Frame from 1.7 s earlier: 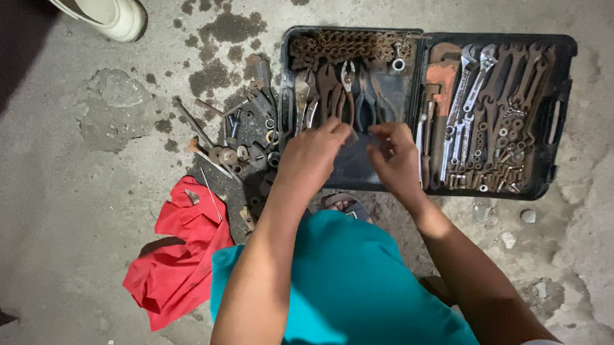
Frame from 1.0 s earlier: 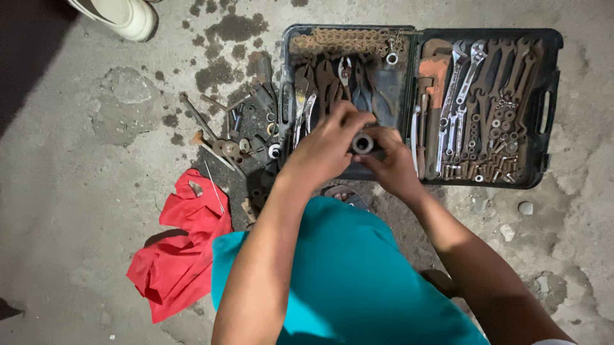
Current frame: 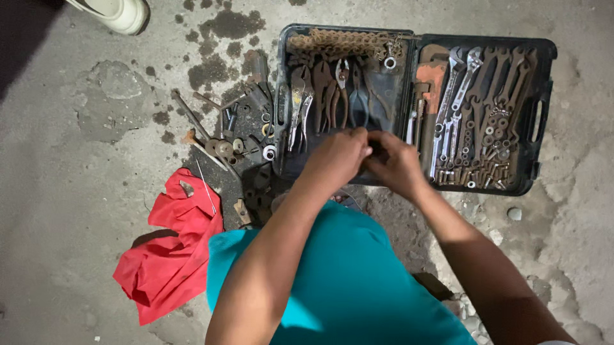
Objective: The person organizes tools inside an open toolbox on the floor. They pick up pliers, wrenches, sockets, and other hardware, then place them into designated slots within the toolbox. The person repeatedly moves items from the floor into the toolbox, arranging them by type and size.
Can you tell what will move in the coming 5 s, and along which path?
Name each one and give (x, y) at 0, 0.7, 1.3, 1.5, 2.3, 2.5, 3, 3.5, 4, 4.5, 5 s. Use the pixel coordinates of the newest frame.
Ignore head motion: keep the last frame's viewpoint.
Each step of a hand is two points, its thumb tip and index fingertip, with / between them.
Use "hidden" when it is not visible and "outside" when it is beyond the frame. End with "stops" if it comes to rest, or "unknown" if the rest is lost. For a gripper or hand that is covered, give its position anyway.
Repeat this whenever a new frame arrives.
silver cylindrical socket: (380, 123) (390, 83) (380, 84) (383, 82) (390, 83) (390, 78) stops
small square metal plate: (367, 129) (380, 78) (372, 86) (373, 76) stops
rusty needle-nose pliers: (372, 94) (372, 94) (372, 94) (372, 94) (372, 94) (372, 94) (372, 94) (373, 101) (382, 108) (381, 115) (383, 116)
left hand: (373, 153)/(361, 145) (343, 160)/(328, 147) (338, 158)/(322, 146) (338, 157)/(322, 146) (338, 156)/(321, 145) stops
right hand: (367, 158)/(366, 137) (393, 93)/(390, 74) (395, 95)/(383, 88) (399, 91)/(389, 71) (381, 89)/(394, 80) (383, 86)/(390, 75) (386, 82)/(404, 73) (372, 121)/(391, 102) (385, 122)/(389, 121) (357, 147)/(367, 125) (358, 125)/(368, 105)

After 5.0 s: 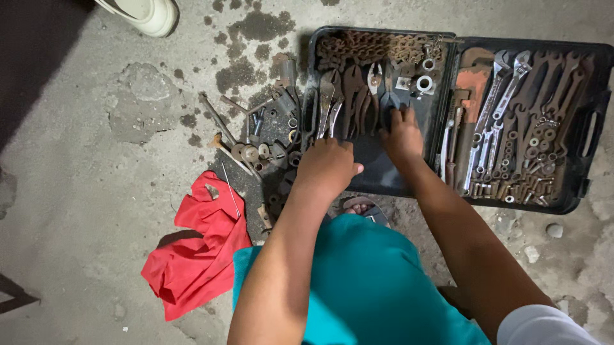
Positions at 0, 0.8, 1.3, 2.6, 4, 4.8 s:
rusty needle-nose pliers: (409, 125) (411, 126) (404, 135) (405, 101) stops
left hand: (360, 167)/(342, 154) (353, 165)/(335, 149) (334, 158)/(315, 144) (339, 156)/(320, 144) stops
right hand: (381, 132)/(394, 112) (400, 158)/(420, 134) (387, 162)/(414, 143) (395, 124)/(418, 103) (419, 118)/(418, 115) (403, 133)/(418, 114)

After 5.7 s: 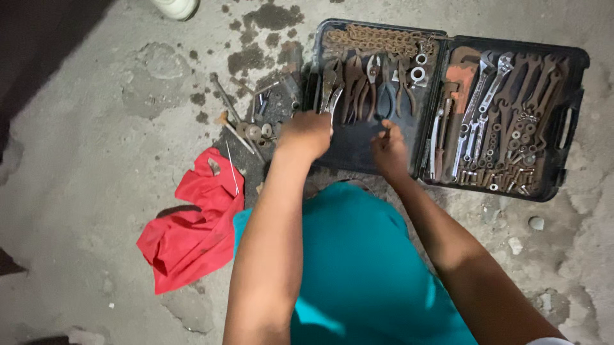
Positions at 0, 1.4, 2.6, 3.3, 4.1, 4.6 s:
rusty tube socket: hidden hidden (283, 127) (352, 176) (451, 81) (427, 72)
left hand: (324, 131)/(324, 126) (272, 187)/(270, 185) (288, 132)/(279, 112) (327, 181)/(316, 150) (326, 152)/(311, 131) (347, 147)/(334, 131)
right hand: (376, 141)/(386, 125) (319, 167)/(317, 159) (349, 137)/(343, 127) (343, 184)/(348, 166) (438, 90)/(449, 79) (432, 94)/(461, 71)

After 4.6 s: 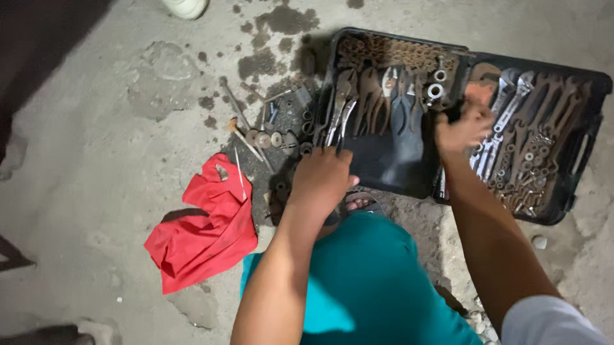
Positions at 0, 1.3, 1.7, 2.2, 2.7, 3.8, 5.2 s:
flat metal hinge bracket: (303, 95) (294, 91) (326, 94) (351, 149) (351, 150) (333, 159) hidden
left hand: (355, 181)/(342, 162) (291, 203)/(283, 194) (270, 177)/(259, 167) (288, 174)/(278, 162) (287, 171)/(279, 160) (288, 174)/(279, 155) (286, 166)/(278, 151)
right hand: (439, 117)/(471, 98) (295, 107)/(296, 74) (327, 102)/(329, 92) (336, 155)/(349, 145) (334, 157)/(351, 146) (343, 161)/(345, 154) (320, 104)/(332, 90)

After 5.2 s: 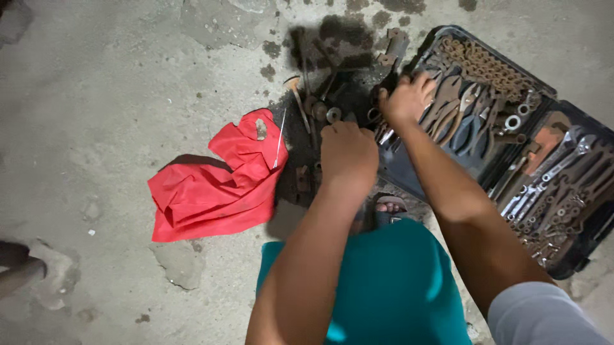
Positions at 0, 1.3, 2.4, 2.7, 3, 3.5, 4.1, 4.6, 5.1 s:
flat metal hinge bracket: hidden (452, 148) hidden hidden (408, 178) (389, 167) stops
curved black metal rod: hidden (462, 184) (488, 225) (493, 235) (485, 220) (450, 201) (470, 194) (470, 196) hidden
left hand: (363, 150)/(357, 131) (437, 181)/(445, 160) (416, 201)/(417, 198) (431, 216)/(437, 193) (405, 201)/(397, 175) (394, 178)/(381, 156) (397, 183)/(384, 163) (410, 198)/(400, 177) (409, 196)/(400, 178)
right hand: (386, 95)/(403, 85) (479, 176)/(474, 178) (459, 276)/(465, 262) (424, 223)/(427, 219) (428, 194)/(431, 195) (404, 183)/(404, 180) (446, 203)/(451, 201) (456, 216)/(453, 203) (444, 219)/(443, 209)

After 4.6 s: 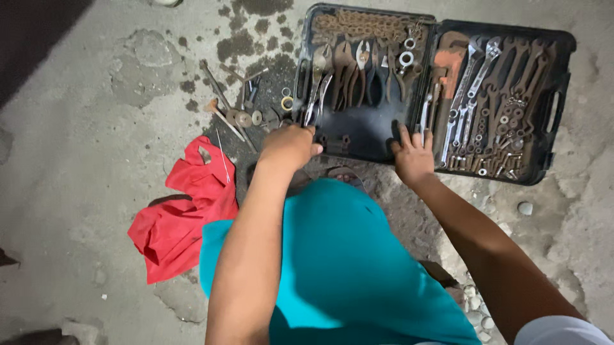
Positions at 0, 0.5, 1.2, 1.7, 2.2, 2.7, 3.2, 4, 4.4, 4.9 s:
small dark hex key: hidden hidden hidden hidden hidden hidden hidden (377, 141) (383, 131) (394, 115)
left hand: (319, 147)/(308, 135) (322, 147)/(312, 136) (245, 174)/(247, 173) (256, 200)/(247, 197) (277, 164)/(263, 154) (275, 149)/(257, 145) (306, 141)/(299, 118) (330, 156)/(335, 120) (316, 156)/(308, 136) (315, 151)/(305, 132)
right hand: (401, 154)/(394, 144) (397, 163)/(395, 154) (363, 121)/(362, 108) (311, 114)/(303, 104) (306, 149)/(306, 139) (309, 142)/(316, 134) (344, 117)/(341, 115) (379, 144)/(373, 146) (391, 135)/(385, 139) (386, 137)/(384, 127)

